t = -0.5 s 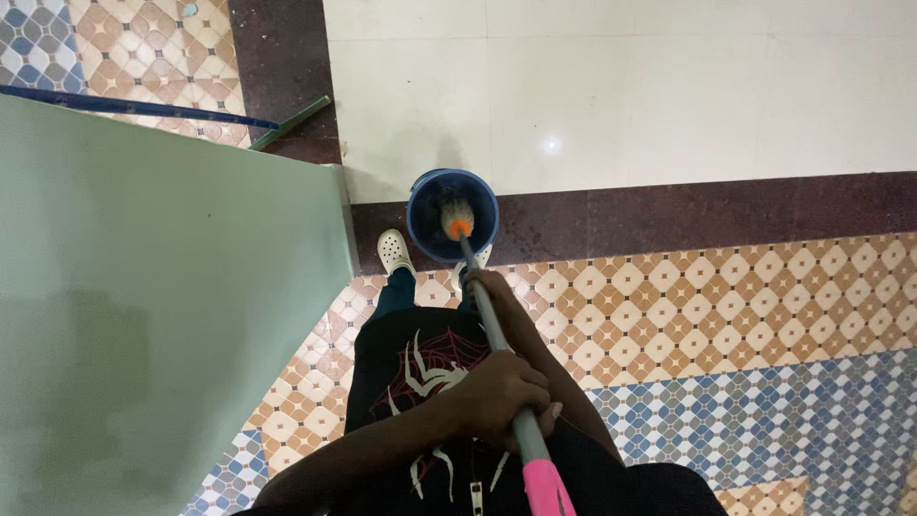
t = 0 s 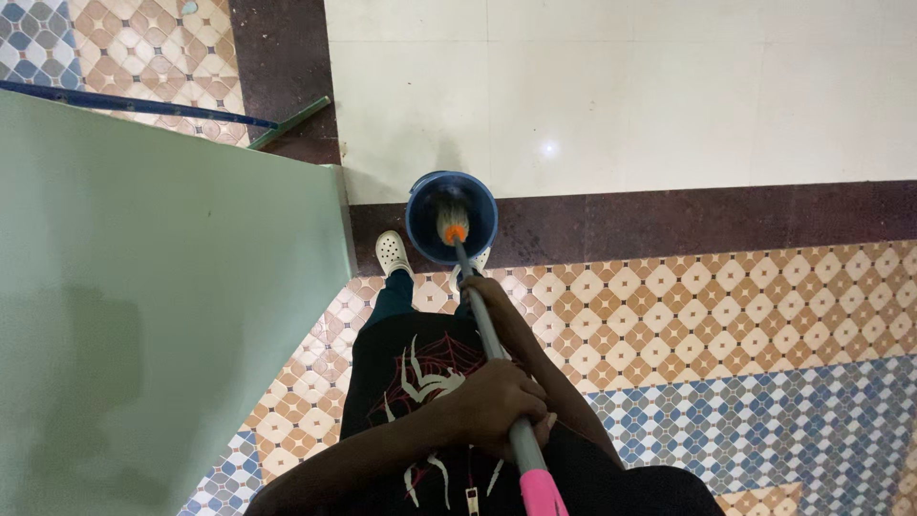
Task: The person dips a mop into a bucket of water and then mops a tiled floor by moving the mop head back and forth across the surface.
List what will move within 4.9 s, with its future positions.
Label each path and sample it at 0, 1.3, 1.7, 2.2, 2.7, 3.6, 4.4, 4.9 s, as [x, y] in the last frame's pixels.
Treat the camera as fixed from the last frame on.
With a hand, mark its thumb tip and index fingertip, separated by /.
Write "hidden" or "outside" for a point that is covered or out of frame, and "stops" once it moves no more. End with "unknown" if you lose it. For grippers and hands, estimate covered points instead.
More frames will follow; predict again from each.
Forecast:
mop with grey and pink handle: [486, 328] [491, 328] [495, 328] [492, 328] [496, 326] [502, 330] stops
left hand: [537, 447]/[531, 433] [530, 461]/[530, 440] [550, 453]/[540, 445] [547, 440]/[529, 438] [544, 461]/[545, 451] [559, 452]/[544, 443] [555, 468]/[561, 443] [561, 460]/[559, 440]

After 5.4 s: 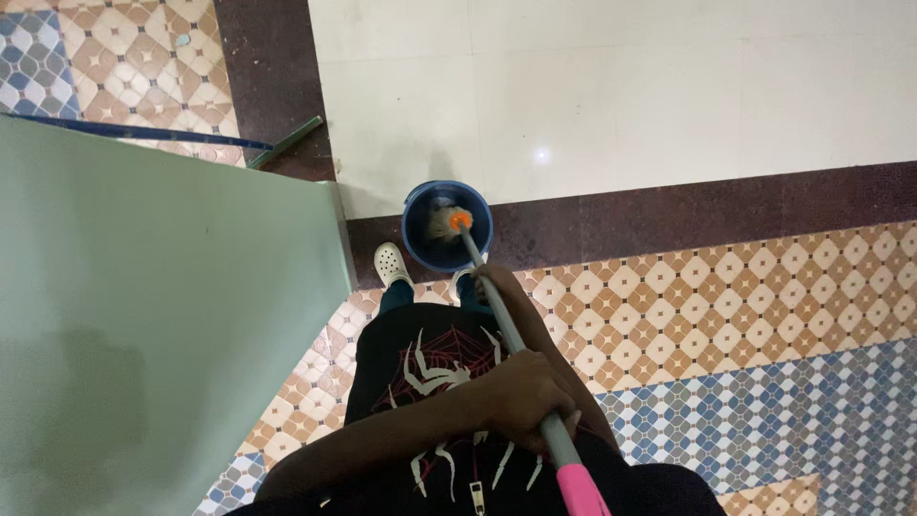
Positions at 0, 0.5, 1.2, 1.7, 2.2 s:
mop with grey and pink handle: [506, 321] [506, 326] [524, 335] [564, 333] [576, 357]
left hand: [561, 454]/[565, 432] [569, 439]/[558, 425] [608, 442]/[595, 435] [672, 452]/[672, 438] outside/[702, 493]
right hand: [476, 272]/[473, 278] [473, 278]/[475, 283] [476, 288]/[475, 293] [508, 288]/[509, 291] [518, 302]/[515, 305]

